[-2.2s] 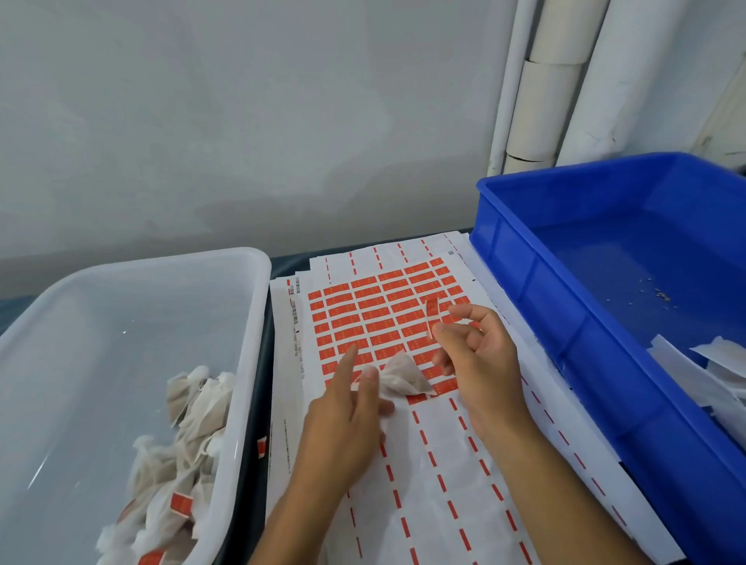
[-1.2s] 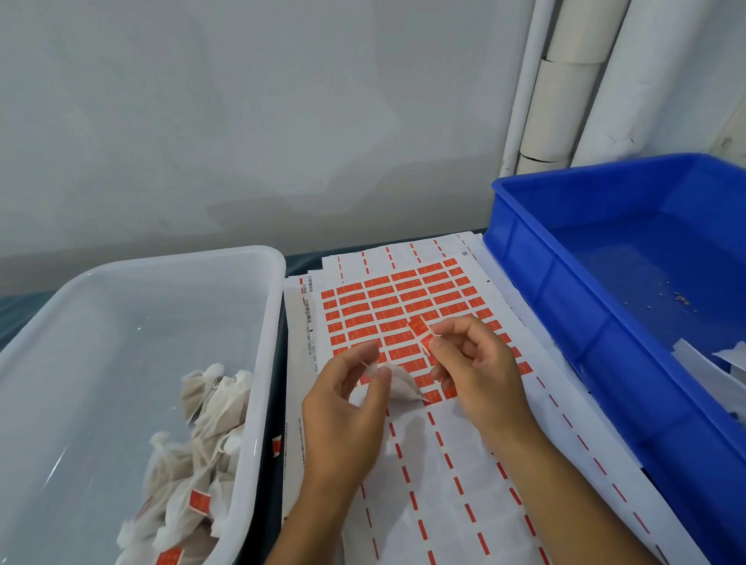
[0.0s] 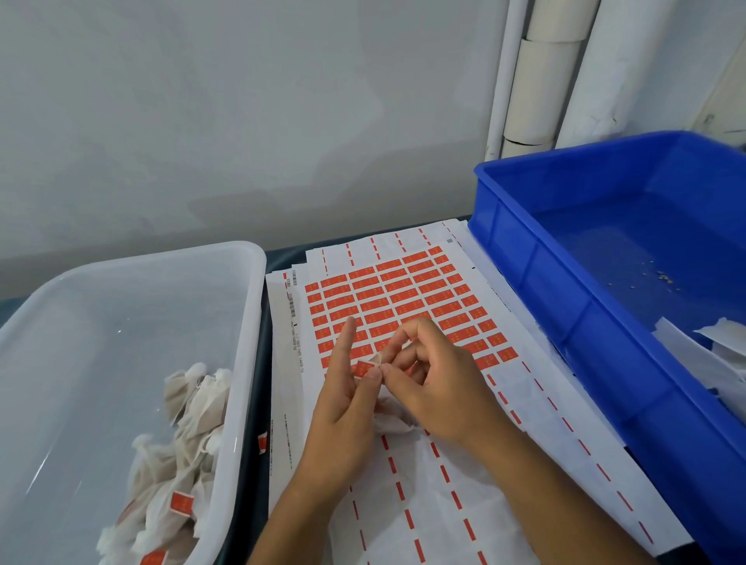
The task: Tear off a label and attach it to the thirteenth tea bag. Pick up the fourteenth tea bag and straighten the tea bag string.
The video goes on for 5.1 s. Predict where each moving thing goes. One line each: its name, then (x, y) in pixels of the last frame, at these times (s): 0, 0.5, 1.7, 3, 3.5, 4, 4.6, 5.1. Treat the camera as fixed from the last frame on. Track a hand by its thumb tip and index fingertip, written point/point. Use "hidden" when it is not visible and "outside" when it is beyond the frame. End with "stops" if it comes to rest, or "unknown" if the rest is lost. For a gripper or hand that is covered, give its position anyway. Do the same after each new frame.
white tea bag with string: (394, 417) (392, 416) (353, 388) (327, 328) (136, 442) (186, 470) stops
small red label: (366, 368) (364, 370) (379, 342) (322, 318) (124, 406) hidden hidden hidden
left hand: (379, 360)/(358, 309) (375, 359)/(360, 315) (386, 368)/(367, 347) (381, 358)/(335, 326) unknown
right hand: (378, 365)/(388, 344) (377, 369)/(373, 355) (389, 340)/(407, 338) (327, 296)/(320, 303) (127, 388)/(136, 402) (352, 273)/(339, 258) (672, 330)/(685, 318) (703, 319)/(705, 320)

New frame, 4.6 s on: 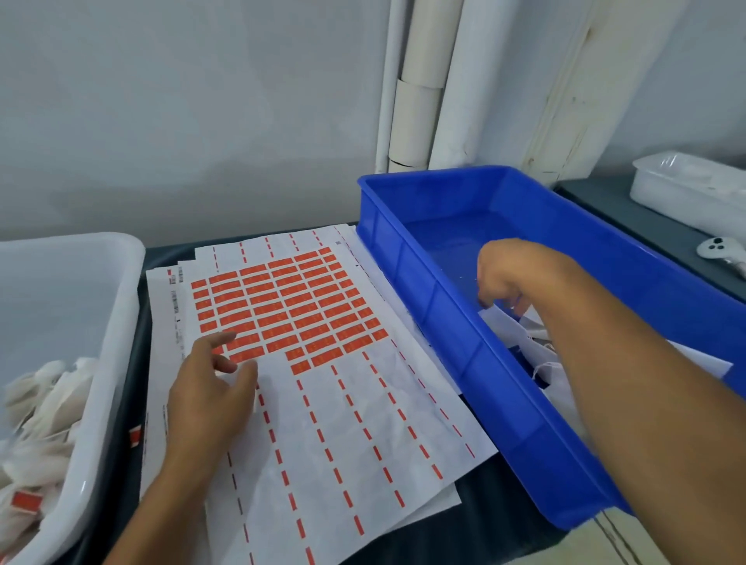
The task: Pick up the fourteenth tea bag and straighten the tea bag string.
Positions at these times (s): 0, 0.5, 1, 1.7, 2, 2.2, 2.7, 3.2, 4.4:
white tea bag with string: (509, 328) (507, 327) (495, 281) (256, 342) (257, 340) (265, 348) (289, 382) (283, 372) (252, 345)
left hand: (255, 359)/(226, 333) (259, 358)/(230, 333) (262, 357)/(234, 332) (283, 352)/(250, 303) (252, 338)/(269, 342) (258, 342)/(273, 360) (284, 357)/(296, 373) (301, 367)/(303, 379) (244, 329)/(274, 330)
right hand: (488, 305)/(495, 296) (508, 297)/(508, 298) (504, 264)/(501, 267) (256, 299)/(246, 301) (281, 296)/(278, 292) (274, 320)/(269, 292) (266, 341)/(259, 341) (293, 304)/(279, 313) (238, 362)/(227, 371)

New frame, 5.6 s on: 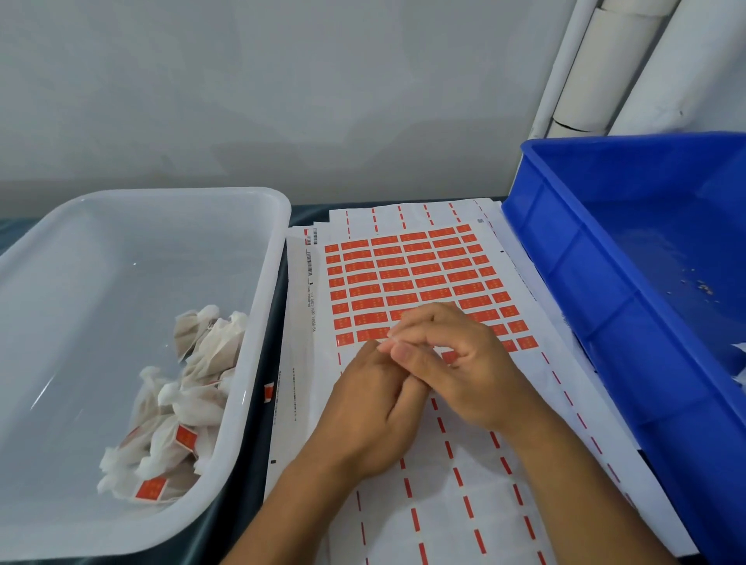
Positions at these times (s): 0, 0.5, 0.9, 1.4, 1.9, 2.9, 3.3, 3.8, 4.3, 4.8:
white tea bag with string: hidden (409, 381) (399, 388) (400, 371) (420, 361) (418, 361) (416, 360) (412, 356) (404, 358) (396, 364)
left hand: (421, 359)/(447, 371) (387, 333)/(407, 373) (375, 323)/(403, 339) (353, 311)/(405, 344) (420, 337)/(430, 334) (402, 331)/(398, 329) (400, 334)/(388, 328) (400, 323)/(413, 324) (374, 324)/(380, 326) (337, 312)/(340, 317)
right hand: (398, 343)/(380, 337) (398, 349)/(399, 333) (392, 358)/(380, 344) (385, 370)/(376, 339) (416, 325)/(408, 331) (417, 316)/(390, 308) (416, 319)/(392, 313) (413, 320)/(394, 328) (396, 324)/(393, 321) (371, 361)/(394, 349)

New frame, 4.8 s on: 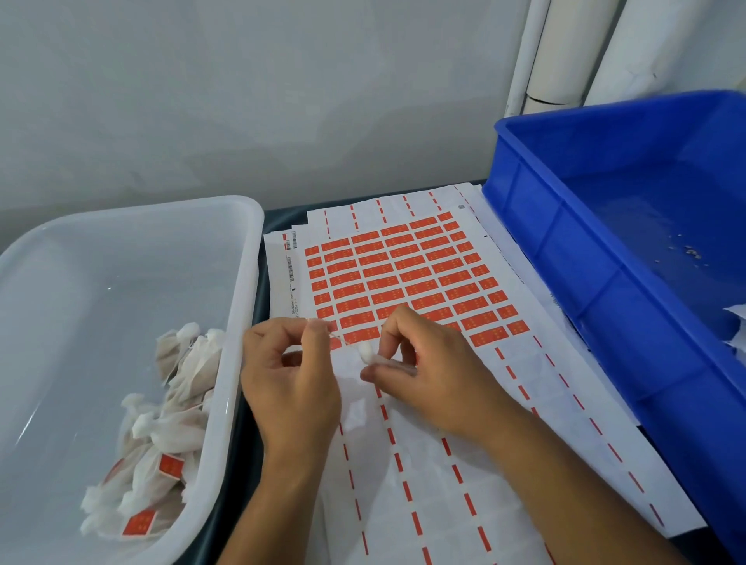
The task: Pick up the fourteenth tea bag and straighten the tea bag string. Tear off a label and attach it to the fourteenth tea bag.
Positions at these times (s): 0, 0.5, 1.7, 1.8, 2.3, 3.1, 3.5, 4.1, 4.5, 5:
white tea bag with string: (385, 365) (374, 385) hidden hidden (374, 343) stops
small red label: (508, 331) (508, 331) (508, 331) (508, 331) (508, 331) (508, 331) (508, 331) (465, 356) (470, 361) (471, 365)
sheet of red labels: (416, 374) (416, 374) (409, 388) (408, 384) (386, 381) stops
left hand: (316, 319)/(320, 324) (325, 310)/(335, 316) (409, 294)/(382, 266) (462, 331)/(441, 285) (484, 347)/(460, 313) (459, 336)/(457, 340) (480, 348)/(467, 333) (459, 339)/(458, 343) (488, 353)/(472, 335) (469, 345)/(466, 349)
right hand: (357, 365)/(380, 351) (452, 305)/(463, 294) (480, 321)/(475, 306) (484, 311)/(475, 294) (481, 306)/(475, 300) (468, 321)/(467, 312) (470, 316)/(471, 303) (470, 322)/(467, 302) (473, 328)/(471, 307) (470, 332)/(472, 314)

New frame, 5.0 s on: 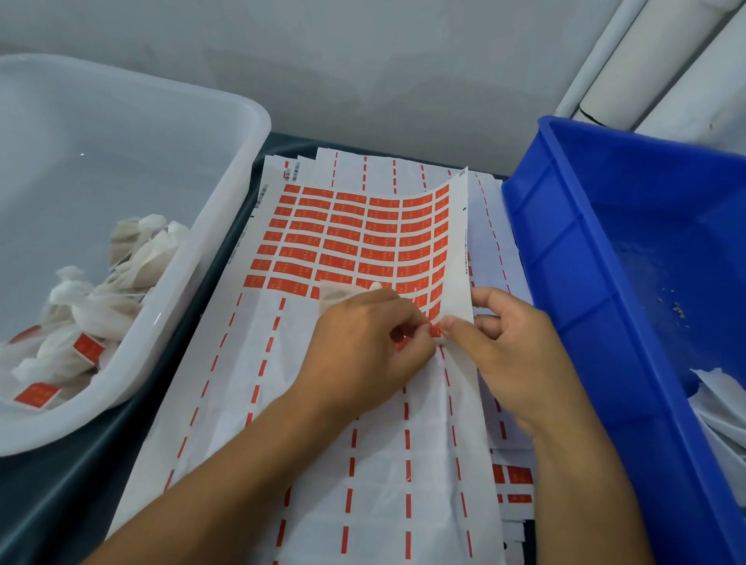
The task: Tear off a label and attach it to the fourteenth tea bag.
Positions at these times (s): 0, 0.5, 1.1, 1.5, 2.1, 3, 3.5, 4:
small red label: (434, 331) (436, 330) (432, 323) (432, 322) (417, 315) hidden hidden (417, 322)
sheet of red labels: (339, 339) (339, 338) (340, 339) (340, 338) (338, 336) (343, 339) (357, 341) (357, 338)
left hand: (437, 325)/(433, 330) (461, 345)/(446, 311) (442, 326)/(437, 327) (440, 317)/(434, 320) (438, 314)/(421, 330) (456, 324)/(431, 342) (414, 294)/(407, 318) (406, 347)/(396, 342)
right hand: (443, 312)/(450, 296) (452, 312)/(453, 291) (442, 312)/(451, 285) (448, 305)/(453, 291) (443, 307)/(438, 303) (468, 307)/(471, 292) (483, 307)/(490, 287) (429, 313)/(416, 317)

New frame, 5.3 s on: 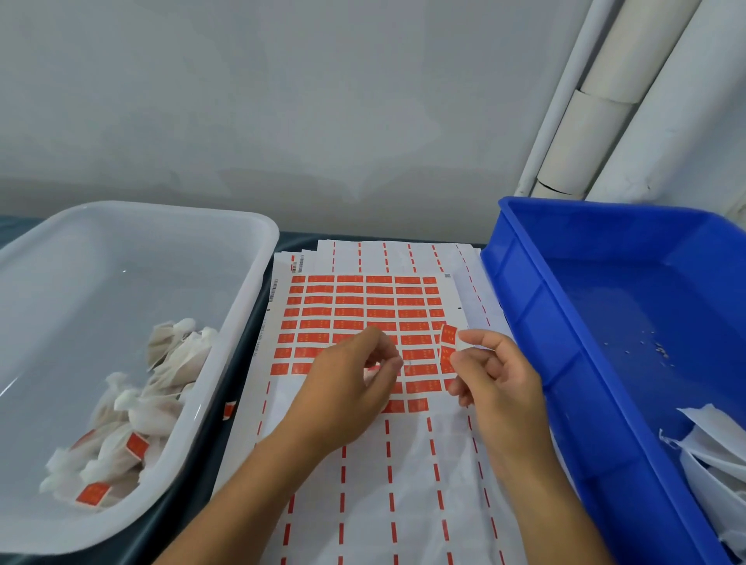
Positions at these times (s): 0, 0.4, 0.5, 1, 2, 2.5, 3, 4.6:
white tea bag with string: (371, 375) (363, 392) (378, 405) (382, 416) (390, 439) (372, 410) (375, 408) (312, 337)
small red label: (448, 347) (445, 359) (438, 364) (408, 381) (393, 382) (404, 371) (407, 365) (318, 294)
left hand: (403, 361)/(398, 362) (387, 367)/(394, 364) (381, 366)/(400, 365) (404, 397)/(420, 362) (402, 386)/(400, 329) (419, 389)/(406, 355) (411, 390)/(410, 369) (394, 369)/(358, 324)
right hand: (456, 350)/(460, 337) (451, 352)/(446, 347) (444, 352)/(438, 350) (411, 383)/(424, 368) (405, 386)/(404, 368) (415, 372)/(424, 364) (424, 374)/(439, 372) (318, 271)/(314, 283)

